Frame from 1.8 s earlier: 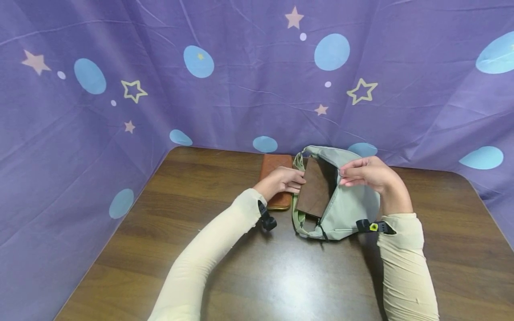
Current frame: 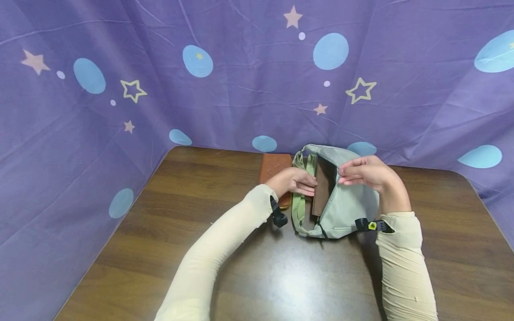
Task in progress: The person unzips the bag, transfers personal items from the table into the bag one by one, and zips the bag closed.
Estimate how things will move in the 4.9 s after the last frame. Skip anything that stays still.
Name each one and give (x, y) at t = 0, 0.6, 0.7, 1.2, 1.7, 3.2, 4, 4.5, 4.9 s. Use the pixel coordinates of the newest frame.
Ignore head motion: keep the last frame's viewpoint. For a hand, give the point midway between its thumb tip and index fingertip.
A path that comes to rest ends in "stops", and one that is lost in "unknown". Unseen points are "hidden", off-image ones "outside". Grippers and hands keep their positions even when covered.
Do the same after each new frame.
left hand: (312, 183) (314, 185) (313, 185) (317, 185) (318, 186) (320, 190) (308, 177) (277, 156) (271, 161)

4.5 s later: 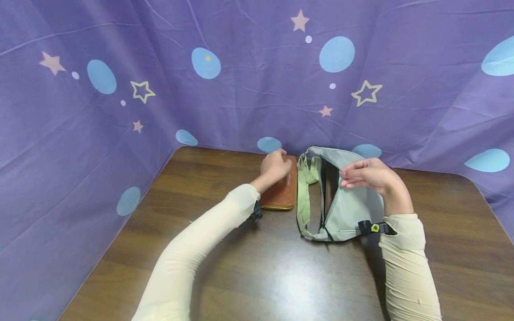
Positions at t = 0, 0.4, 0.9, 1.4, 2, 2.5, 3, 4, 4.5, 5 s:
left hand: (282, 157) (276, 162) (274, 166) (273, 168) (271, 173) (266, 169) (269, 168) (263, 172) stops

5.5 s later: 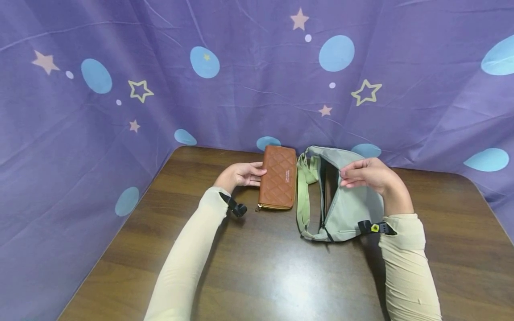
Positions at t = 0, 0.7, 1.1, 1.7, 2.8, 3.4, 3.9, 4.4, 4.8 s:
tan quilted zip wallet: (278, 177) (278, 176) (278, 175) (280, 177) (300, 190) (309, 186) (312, 187) stops
left hand: (259, 167) (259, 166) (260, 164) (263, 165) (283, 175) (294, 171) (299, 173) stops

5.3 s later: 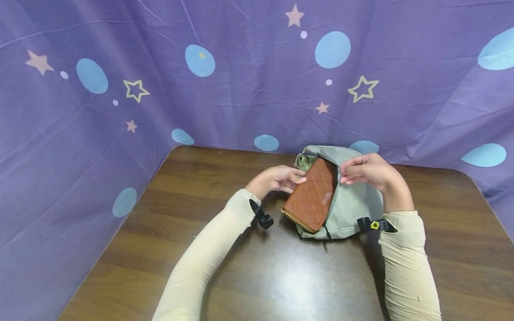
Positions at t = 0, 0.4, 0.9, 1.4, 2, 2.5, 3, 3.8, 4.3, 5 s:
tan quilted zip wallet: (311, 195) (311, 194) (313, 187) (316, 183) (316, 182) (317, 183) (319, 181) (318, 182) (319, 180) (324, 177)
left hand: (300, 178) (298, 182) (295, 176) (298, 173) (299, 173) (300, 174) (304, 174) (304, 177) (303, 178) (315, 181)

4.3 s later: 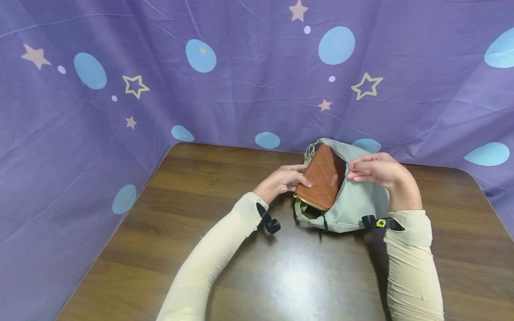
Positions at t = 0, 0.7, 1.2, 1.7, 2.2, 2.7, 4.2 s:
tan quilted zip wallet: (320, 178) (326, 175) (325, 178) (326, 180) (327, 183) (328, 182) (331, 181)
left hand: (305, 176) (316, 179) (312, 179) (313, 184) (316, 185) (316, 181) (322, 177)

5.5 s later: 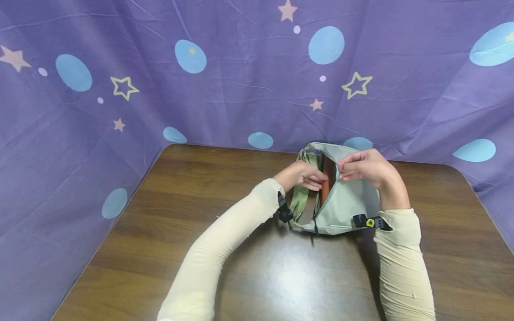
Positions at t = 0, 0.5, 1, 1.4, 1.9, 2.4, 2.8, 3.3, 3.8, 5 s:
left hand: (323, 179) (322, 180) (325, 184) (326, 184) (325, 184) (326, 184) (327, 184) (310, 189) (301, 221) (303, 230)
right hand: (333, 168) (333, 167) (332, 167) (332, 167) (329, 169) (329, 166) (325, 169) (321, 173) (326, 160) (318, 149)

